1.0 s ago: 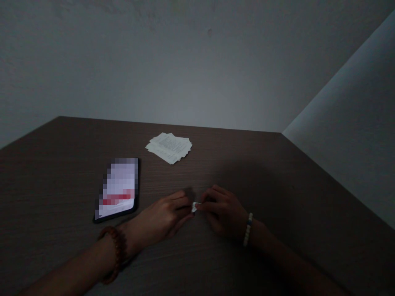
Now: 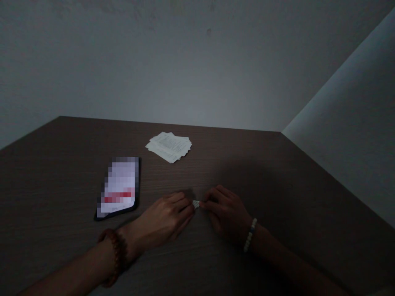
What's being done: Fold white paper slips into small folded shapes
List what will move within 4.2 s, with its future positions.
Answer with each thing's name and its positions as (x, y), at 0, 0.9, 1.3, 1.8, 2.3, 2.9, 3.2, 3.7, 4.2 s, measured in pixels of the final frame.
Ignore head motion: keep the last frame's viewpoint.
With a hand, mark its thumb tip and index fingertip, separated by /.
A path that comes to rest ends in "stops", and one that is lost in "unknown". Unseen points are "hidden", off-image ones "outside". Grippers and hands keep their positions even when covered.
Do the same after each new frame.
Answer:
left hand: (193, 216)/(194, 215) (194, 220)/(201, 206) (188, 208)/(195, 199) (190, 207)/(195, 209) (191, 208)/(197, 207) (191, 208)/(194, 207) (191, 207)/(194, 210) (192, 207)/(194, 212) (192, 209)/(196, 215)
right hand: (209, 210)/(201, 209) (213, 213)/(203, 211) (212, 213)/(202, 212) (209, 208)/(201, 207) (203, 206)/(197, 202) (203, 207)/(201, 204) (200, 207)/(198, 206) (198, 209)/(196, 212) (199, 208)/(196, 211)

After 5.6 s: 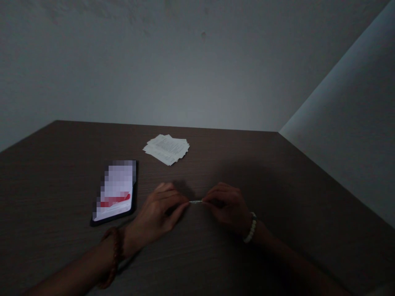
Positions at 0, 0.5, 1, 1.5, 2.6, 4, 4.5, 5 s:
left hand: (186, 205)/(189, 208) (187, 206)/(192, 207) (188, 206)/(193, 209) (188, 203)/(190, 208) (188, 208)/(193, 209) (192, 222)/(202, 211) (189, 223)/(204, 215) (191, 221)/(203, 216)
right hand: (203, 203)/(203, 206) (200, 208)/(199, 209) (199, 207)/(199, 208) (199, 203)/(197, 202) (195, 213)/(195, 208) (202, 204)/(201, 205) (202, 205)/(197, 201) (207, 202)/(207, 203)

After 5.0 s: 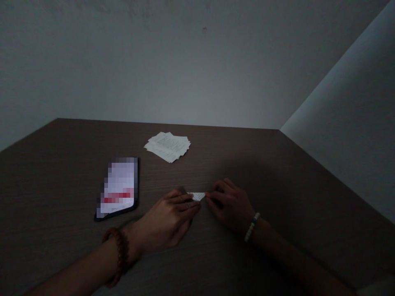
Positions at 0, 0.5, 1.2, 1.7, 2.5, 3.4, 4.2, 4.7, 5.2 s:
left hand: (192, 217)/(204, 212) (190, 202)/(193, 196) (191, 203)/(191, 199) (188, 197)/(192, 201) (189, 198)/(193, 196) stops
right hand: (208, 198)/(207, 200) (205, 197)/(205, 196) (202, 203)/(203, 198) (201, 198)/(202, 200) (198, 203)/(195, 197) stops

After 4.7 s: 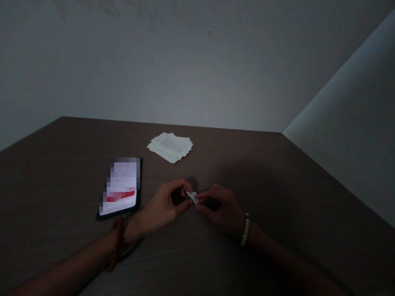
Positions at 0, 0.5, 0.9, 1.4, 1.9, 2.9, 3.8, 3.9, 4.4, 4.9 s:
small folded white paper slip: (193, 197) (192, 196) (194, 199) (196, 198) (196, 203) stops
left hand: (195, 199)/(192, 197) (192, 200)/(193, 198) (189, 201)/(195, 195) (195, 199)/(197, 196) (193, 201)/(199, 199) (191, 208)/(199, 208) (194, 211)/(192, 206) (195, 212)/(195, 204) (193, 210)/(193, 206) (195, 207)/(195, 209)
right hand: (198, 207)/(196, 198) (199, 205)/(195, 196) (200, 204)/(194, 195) (200, 203)/(195, 195) (199, 201)/(198, 200) (203, 205)/(201, 205) (200, 207)/(197, 202) (200, 207)/(197, 200) (199, 207)/(202, 200) (201, 200)/(203, 201)

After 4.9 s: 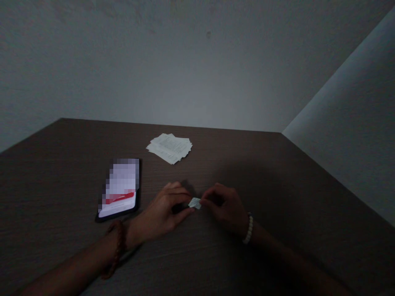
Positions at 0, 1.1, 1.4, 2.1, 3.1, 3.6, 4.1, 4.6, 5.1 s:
small folded white paper slip: (195, 203) (194, 210) (195, 211) (195, 203) (196, 201) (195, 200) (194, 199) stops
left hand: (194, 208)/(195, 210) (194, 208)/(188, 219) (194, 208)/(189, 219) (193, 204)/(189, 212) (193, 204)/(188, 215) (191, 202)/(194, 205) (191, 199)/(193, 206) (192, 204)/(198, 205) (189, 199)/(194, 201)
right hand: (200, 201)/(203, 202) (197, 206)/(196, 206) (197, 207)/(196, 208) (198, 205)/(201, 207) (199, 202)/(202, 203) (201, 203)/(200, 203) (202, 201)/(201, 201) (201, 206)/(198, 207) (204, 202)/(199, 203)

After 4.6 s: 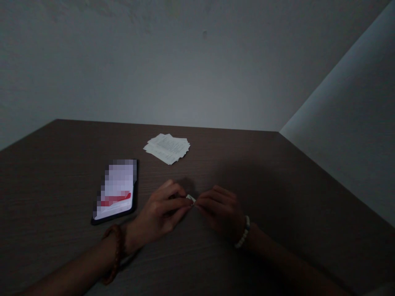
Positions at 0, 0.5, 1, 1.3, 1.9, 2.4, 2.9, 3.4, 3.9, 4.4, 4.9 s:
small folded white paper slip: (191, 199) (192, 198) (192, 199) (193, 199) (193, 201) (193, 205) (192, 205) stops
left hand: (189, 206)/(195, 206) (186, 200)/(191, 202) (188, 202)/(192, 200) (190, 203)/(195, 198) (187, 207)/(197, 199) (191, 205)/(194, 204) (189, 206)/(188, 211) (188, 213)/(191, 213) (188, 211)/(191, 215) (188, 210)/(191, 209) (187, 209)/(191, 209)
right hand: (198, 206)/(195, 208) (202, 203)/(197, 204) (202, 204)/(197, 204) (201, 202)/(199, 198) (202, 202)/(198, 199) (198, 202)/(196, 204) (197, 207)/(196, 207) (201, 210)/(197, 208) (197, 209)/(198, 205) (196, 208)/(198, 208) (195, 209)/(194, 210)

